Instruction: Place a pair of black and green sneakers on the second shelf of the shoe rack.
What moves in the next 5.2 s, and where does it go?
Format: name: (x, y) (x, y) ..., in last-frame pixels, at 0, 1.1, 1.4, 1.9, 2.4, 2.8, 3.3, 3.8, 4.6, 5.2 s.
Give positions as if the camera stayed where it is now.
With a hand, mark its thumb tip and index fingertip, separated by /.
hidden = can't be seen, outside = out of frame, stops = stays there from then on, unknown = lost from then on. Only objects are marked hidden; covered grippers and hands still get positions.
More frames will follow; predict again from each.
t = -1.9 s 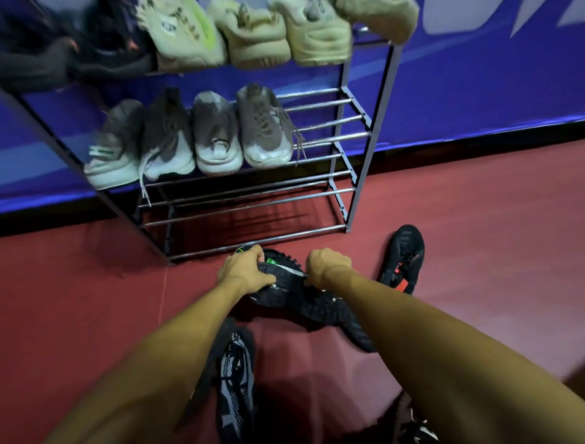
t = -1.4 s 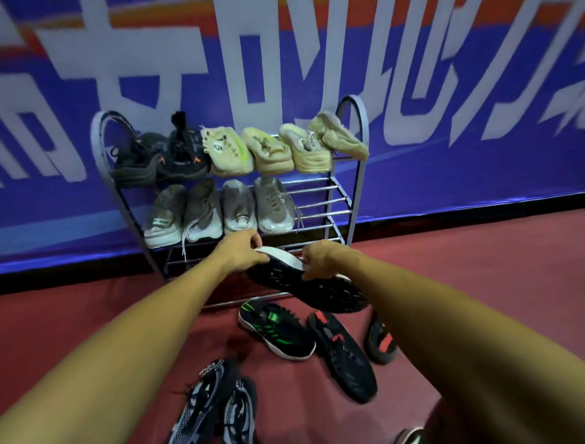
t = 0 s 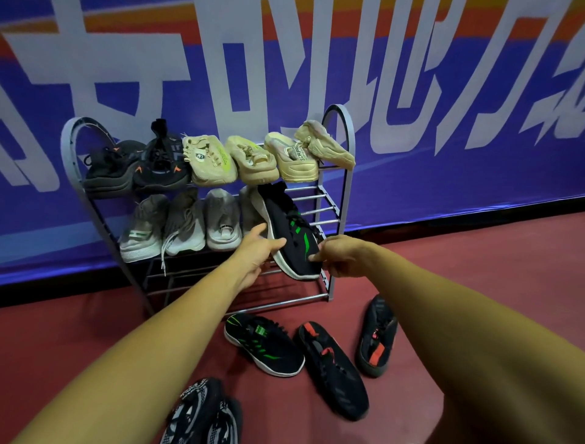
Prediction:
black and green sneaker: (289, 233) (293, 210) stops
left hand: (285, 243)/(276, 230) (304, 234)/(280, 224) (302, 233)/(280, 226) (297, 236)/(281, 226) (273, 281)/(270, 265) (248, 311)/(245, 296) (257, 344)/(257, 334) (260, 359)/(261, 348) (263, 362)/(260, 360) (253, 346)/(255, 349)
right hand: (310, 261)/(316, 257) (301, 238)/(305, 237) (305, 232)/(313, 223) (302, 228)/(310, 232) (290, 277)/(294, 276) (279, 302)/(285, 305) (271, 333)/(277, 332) (276, 338)/(280, 336) (286, 347)/(290, 339) (271, 336)/(271, 337)

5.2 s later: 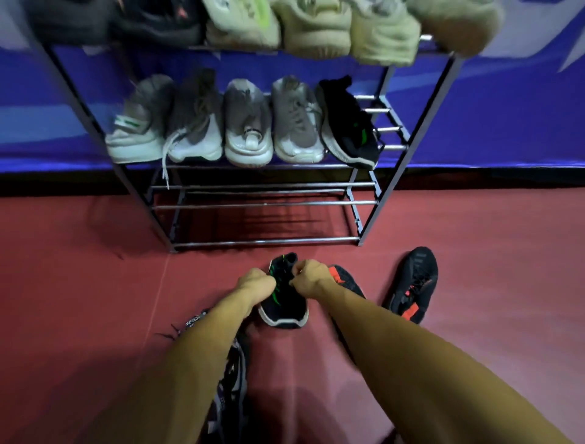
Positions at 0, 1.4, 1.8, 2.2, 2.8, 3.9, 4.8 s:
black and green sneaker: (284, 295) (303, 247) (300, 242) (283, 215) (267, 221) (369, 143) (393, 123)
left hand: (271, 287)/(272, 289) (229, 223)/(238, 225) (288, 212)/(292, 242) (265, 212)/(261, 220) (227, 234)/(254, 225) (363, 158)/(362, 150) (408, 157)/(384, 141)
right hand: (294, 280)/(293, 281) (341, 211)/(349, 218) (289, 193)/(309, 194) (286, 156)/(300, 178) (296, 204)/(305, 211) (408, 136)/(401, 154) (421, 140)/(417, 144)

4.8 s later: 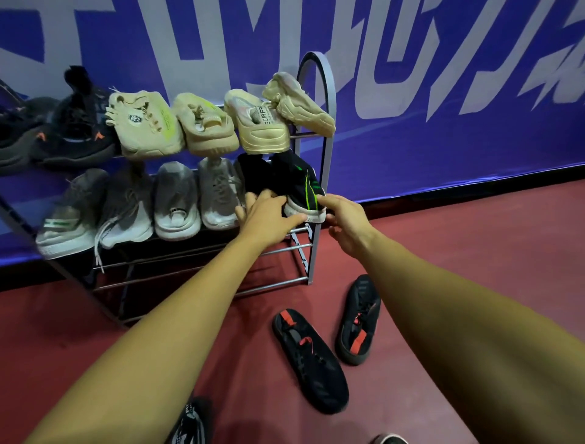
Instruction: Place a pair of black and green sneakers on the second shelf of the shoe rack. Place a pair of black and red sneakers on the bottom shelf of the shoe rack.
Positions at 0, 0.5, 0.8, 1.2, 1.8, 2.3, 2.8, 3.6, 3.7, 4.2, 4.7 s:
black and red sneaker: (312, 360) (312, 360) (312, 360) (312, 360) (309, 357) (296, 356) (198, 356) (123, 295) (121, 291) (115, 286) (108, 274)
left hand: (307, 212)/(290, 200) (298, 213)/(288, 201) (284, 229)/(287, 220) (283, 298)/(281, 291) (292, 369)/(285, 371) (287, 365)/(286, 359) (187, 364)/(187, 349) (115, 305)/(93, 299) (110, 302)/(93, 291) (100, 312)/(90, 291) (110, 304)/(95, 290)
right hand: (315, 197)/(315, 199) (308, 219)/(323, 206) (308, 243)/(323, 234) (304, 292)/(314, 289) (316, 348)/(325, 342) (307, 352)/(308, 348) (214, 357)/(222, 338) (125, 316)/(138, 283) (123, 309)/(146, 281) (116, 294)/(143, 280) (120, 294)/(132, 280)

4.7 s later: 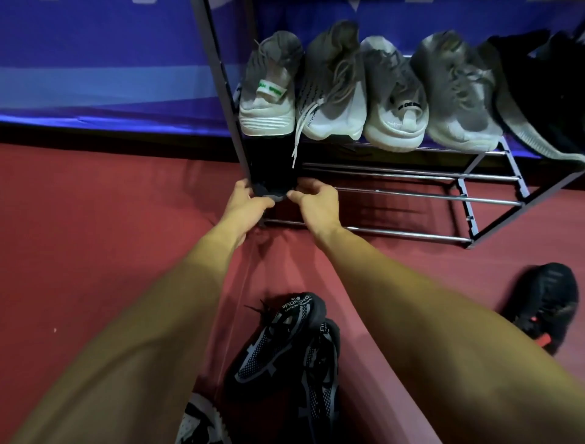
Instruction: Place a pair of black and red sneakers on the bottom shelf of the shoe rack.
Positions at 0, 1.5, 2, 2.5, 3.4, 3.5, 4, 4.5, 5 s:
black and red sneaker: (543, 307) (560, 317) (533, 319) (429, 305) (340, 243) (339, 235) (330, 190) (324, 178) (329, 182)
left hand: (277, 203)/(260, 183) (522, 354)/(513, 327) (496, 341)/(494, 325) (405, 306)/(386, 285) (334, 272)/(333, 241) (331, 264)/(330, 231) (319, 227)/(304, 195) (315, 209)/(297, 183) (316, 218)/(299, 191)
right hand: (288, 196)/(297, 183) (535, 352)/(559, 344) (509, 336)/(519, 332) (448, 336)/(456, 332) (351, 259)/(351, 237) (350, 253)/(351, 234) (341, 213)/(344, 194) (330, 195)/(342, 181) (333, 211)/(340, 197)

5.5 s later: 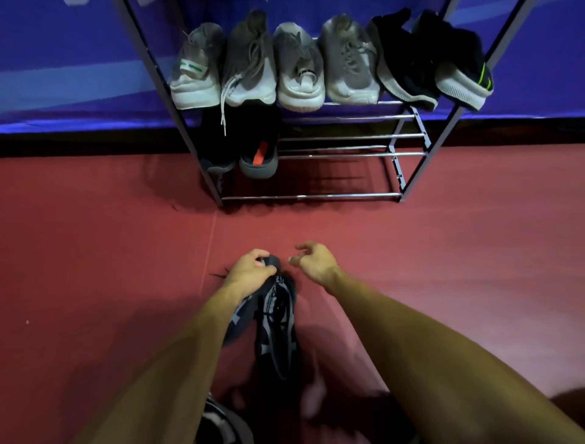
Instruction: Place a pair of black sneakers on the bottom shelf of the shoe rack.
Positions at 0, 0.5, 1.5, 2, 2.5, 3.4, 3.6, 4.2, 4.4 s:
black sneaker with gray mesh: (278, 325) (279, 334) (307, 309) (322, 238) (317, 189) (307, 149) (303, 148) (301, 142) (300, 142)
left hand: (275, 269)/(271, 255) (274, 315)/(269, 303) (302, 298)/(299, 279) (308, 238)/(301, 219) (301, 195)/(300, 169) (306, 158)/(284, 148) (312, 162)/(283, 151) stops
right hand: (286, 262)/(294, 253) (295, 313)/(295, 303) (326, 313)/(325, 301) (333, 244)/(333, 226) (337, 196)/(329, 177) (324, 166)/(328, 154) (322, 158)/(328, 153) (312, 156)/(326, 161) (317, 164)/(329, 163)

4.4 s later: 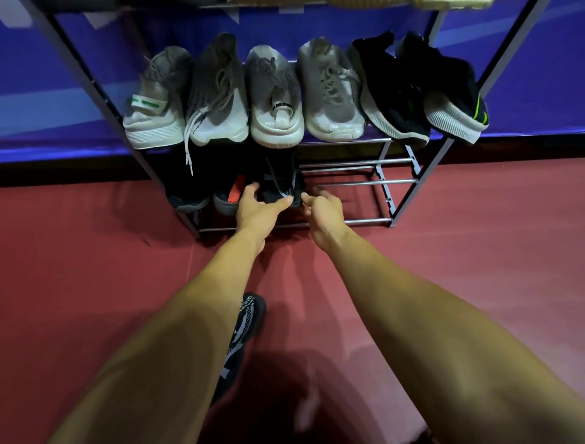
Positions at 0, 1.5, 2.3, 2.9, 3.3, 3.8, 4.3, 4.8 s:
black sneaker with gray mesh: (239, 343) (222, 351) (274, 290) (316, 197) (320, 201) (328, 189) (335, 180) (326, 178)
left hand: (295, 197)/(263, 183) (227, 329)/(225, 307) (288, 266)/(288, 247) (297, 214)/(292, 214) (326, 203)/(304, 208) (317, 184)/(301, 176) (333, 195)/(313, 177) (321, 195)/(305, 184)
right hand: (299, 198)/(313, 194) (254, 308)/(258, 302) (312, 252)/(323, 255) (376, 206)/(372, 209) (348, 224)/(347, 227) (348, 211)/(342, 219) (345, 206)/(342, 213) (335, 189)/(334, 203)

